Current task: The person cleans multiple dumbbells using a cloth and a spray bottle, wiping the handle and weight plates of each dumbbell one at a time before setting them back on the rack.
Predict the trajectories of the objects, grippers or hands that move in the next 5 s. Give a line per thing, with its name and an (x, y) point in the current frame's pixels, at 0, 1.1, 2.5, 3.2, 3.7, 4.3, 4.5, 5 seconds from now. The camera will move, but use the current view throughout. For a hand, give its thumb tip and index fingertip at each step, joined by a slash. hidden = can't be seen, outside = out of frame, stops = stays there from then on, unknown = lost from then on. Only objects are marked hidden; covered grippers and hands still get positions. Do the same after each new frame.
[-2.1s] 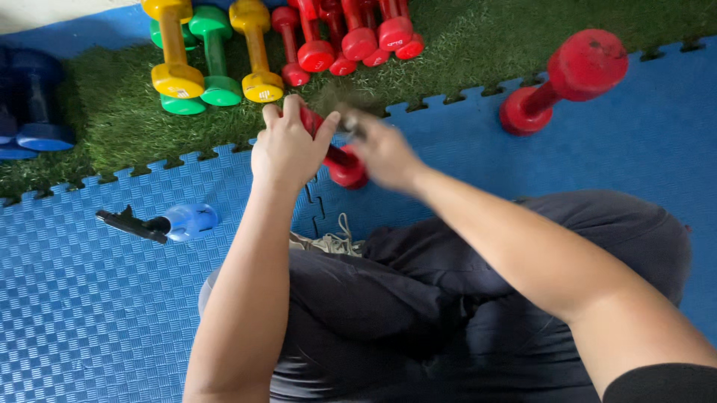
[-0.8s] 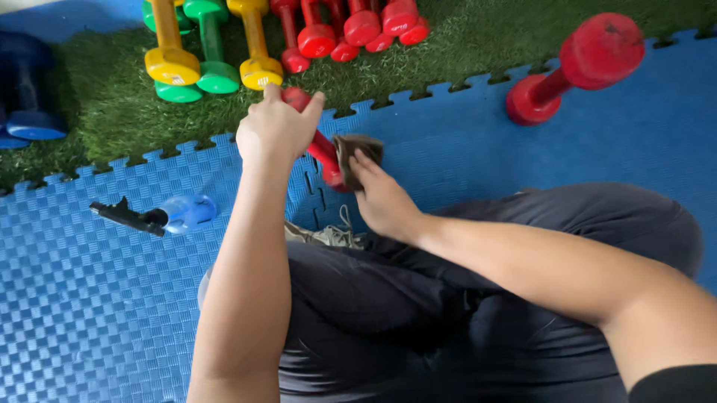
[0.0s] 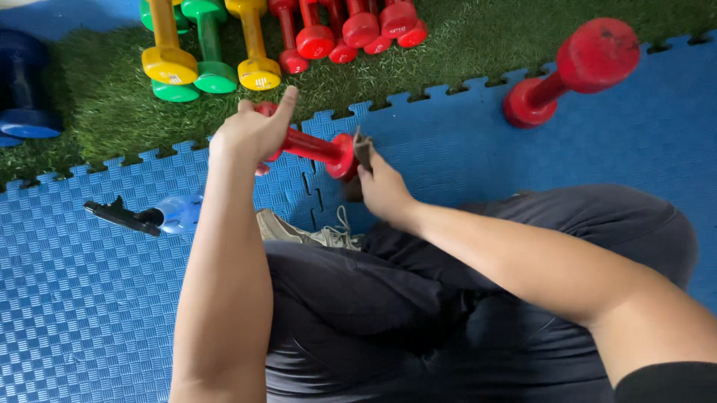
gray-brown cleaning cloth: (362, 154) (349, 153) (490, 70) outside outside outside outside outside
large red dumbbell: (305, 144) (327, 112) (390, 113) (525, 77) (544, 72) (536, 65) (531, 66) (508, 84)
left hand: (307, 97)/(262, 121) (332, 97)/(291, 92) (388, 159)/(393, 80) (498, 114)/(526, 44) (525, 127)/(551, 44) (506, 131)/(546, 47) (499, 134)/(541, 45) (323, 84)/(299, 65)
right hand: (361, 165)/(360, 157) (359, 191)/(344, 173) (522, 91)/(513, 98) outside outside outside outside outside

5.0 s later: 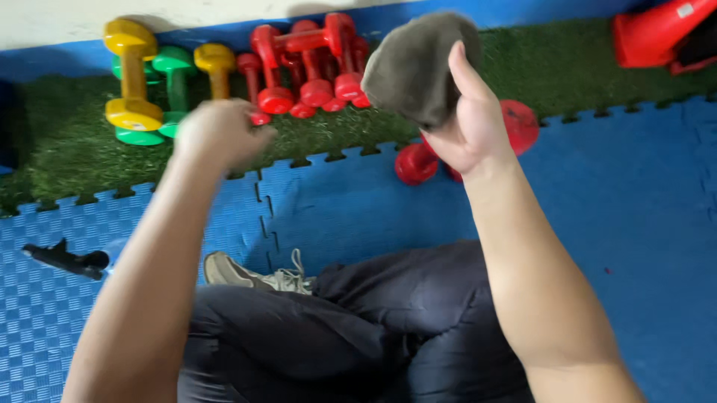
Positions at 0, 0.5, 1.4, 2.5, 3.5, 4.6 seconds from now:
gray-brown cleaning cloth: (417, 67) (376, 126) (389, 106) (333, 139) (351, 148) (311, 184)
yellow dumbbell: (133, 77) (134, 74) (254, 151) (320, 192) (323, 190) (305, 187)
left hand: (276, 137)/(256, 119) (153, 87)/(126, 87) (283, 152)/(275, 128) (354, 193)/(346, 178) (334, 221)/(315, 166) (308, 156)/(298, 145)
right hand: (455, 50)/(416, 43) (380, 116)/(374, 106) (398, 96)/(393, 85) (322, 160)/(327, 152) (348, 151)/(347, 149) (318, 214)/(311, 182)

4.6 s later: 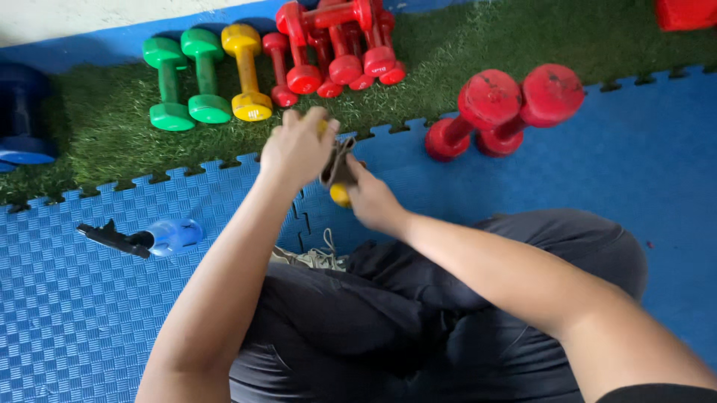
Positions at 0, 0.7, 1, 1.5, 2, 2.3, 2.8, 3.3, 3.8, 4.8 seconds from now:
gray-brown cleaning cloth: (339, 162) (352, 185) (346, 197) (328, 198) (358, 144) (374, 97) (367, 133) (370, 165) (422, 50) (489, 8)
yellow dumbbell: (334, 165) (334, 178) (319, 191) (313, 188) (313, 180) (325, 140) (325, 142) (352, 144) (379, 155) (420, 129)
left hand: (336, 134)/(325, 123) (362, 165)/(326, 135) (333, 201)/(338, 143) (330, 170)/(309, 147) (309, 200)/(318, 172) (321, 162)/(333, 144) (317, 161)/(332, 147) (359, 176)/(366, 173) (380, 179)/(402, 155) (420, 166)/(440, 114)
right hand: (347, 192)/(339, 160) (351, 195)/(344, 188) (356, 197)/(340, 188) (352, 210)/(334, 196) (358, 129)/(358, 130) (398, 87)/(363, 85) (381, 114)/(354, 131) (366, 133)/(346, 146) (481, 2)/(453, 27) outside

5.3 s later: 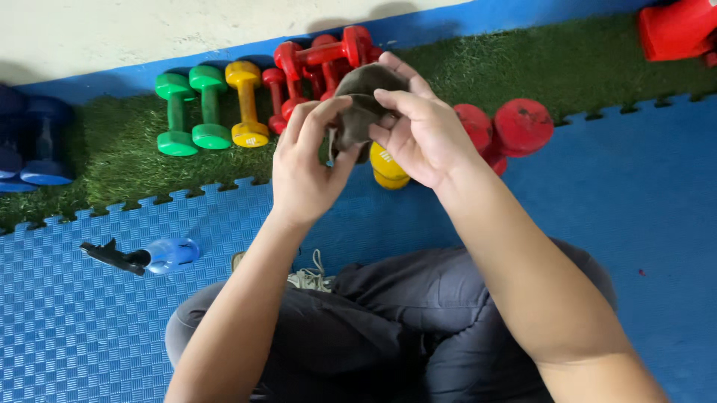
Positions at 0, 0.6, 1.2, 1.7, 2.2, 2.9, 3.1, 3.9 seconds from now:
gray-brown cleaning cloth: (363, 103) (336, 126) (349, 122) (312, 144) (305, 135) (328, 143) (331, 134) (327, 132)
left hand: (357, 147)/(346, 109) (290, 122)/(296, 98) (345, 156)/(346, 148) (252, 110)/(265, 114) (194, 100)/(197, 91) (252, 134)/(241, 100) (255, 129)/(240, 109) (257, 108)/(249, 110)
right hand: (382, 99)/(388, 63) (377, 95)/(377, 101) (369, 88)/(370, 104) (365, 148)/(356, 112) (391, 90)/(380, 75) (407, 103)/(420, 42) (418, 87)/(406, 58) (394, 81)/(402, 84)

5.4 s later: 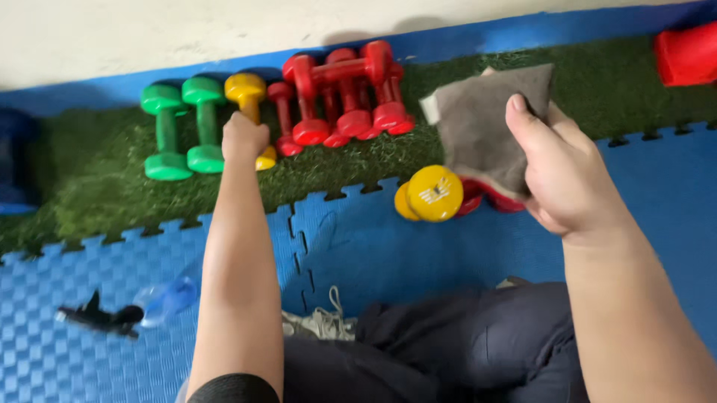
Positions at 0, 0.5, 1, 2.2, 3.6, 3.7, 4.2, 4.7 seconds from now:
gray-brown cleaning cloth: (487, 125) (469, 135) (438, 117) (344, 219) (318, 237) (323, 239) (353, 207) (335, 245)
yellow dumbbell: (251, 119) (235, 100) (342, 219) (285, 259) (286, 219) (282, 225) (292, 248) (274, 269)
left hand: (265, 130)/(245, 125) (260, 104)/(246, 96) (354, 230)/(336, 218) (330, 240)/(324, 230) (271, 202)/(296, 170) (264, 205)/(293, 168) (211, 266)/(281, 209) (157, 271)/(266, 244)
right hand: (515, 106)/(493, 86) (502, 109)/(471, 110) (462, 122)/(438, 133) (340, 273)/(313, 246) (319, 283)/(293, 256) (320, 276)/(295, 248) (344, 202)/(344, 204) (313, 237)/(298, 239)

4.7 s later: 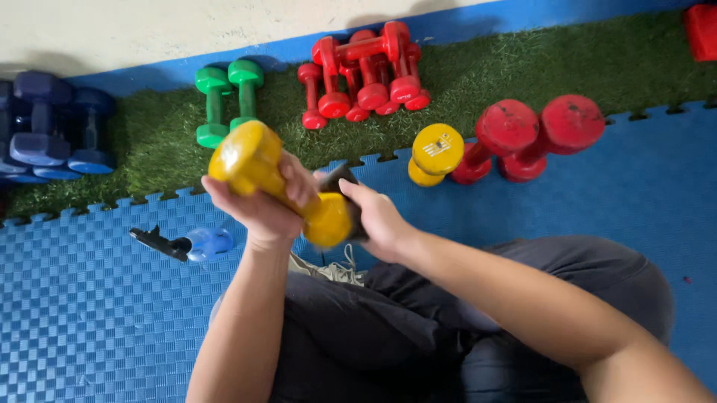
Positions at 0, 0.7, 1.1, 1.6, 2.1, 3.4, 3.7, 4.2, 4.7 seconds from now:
gray-brown cleaning cloth: (347, 199) (416, 115) (495, 72) (494, 72) (483, 83) (468, 101) (471, 85) (390, 136) (358, 145)
yellow dumbbell: (289, 188) (326, 163) (395, 154) (402, 151) (403, 160) (383, 153) stops
green dumbbell: (245, 98) (245, 98) (245, 98) (245, 98) (245, 98) (266, 132) (271, 120) (338, 204) (324, 199)
left hand: (204, 193)/(287, 185) (341, 148)/(319, 142) (396, 154)/(381, 143) (399, 169)/(384, 149) (400, 185)/(388, 160) (284, 117)/(272, 117) (310, 114)/(291, 114) (379, 212)/(361, 195) (358, 206)/(339, 190)
right hand: (329, 190)/(317, 194) (444, 86)/(424, 110) (546, 42)/(517, 42) (540, 40)/(506, 45) (518, 54)/(496, 55) (485, 100)/(474, 89) (493, 70)/(477, 66) (387, 135)/(391, 139) (349, 159)/(327, 153)

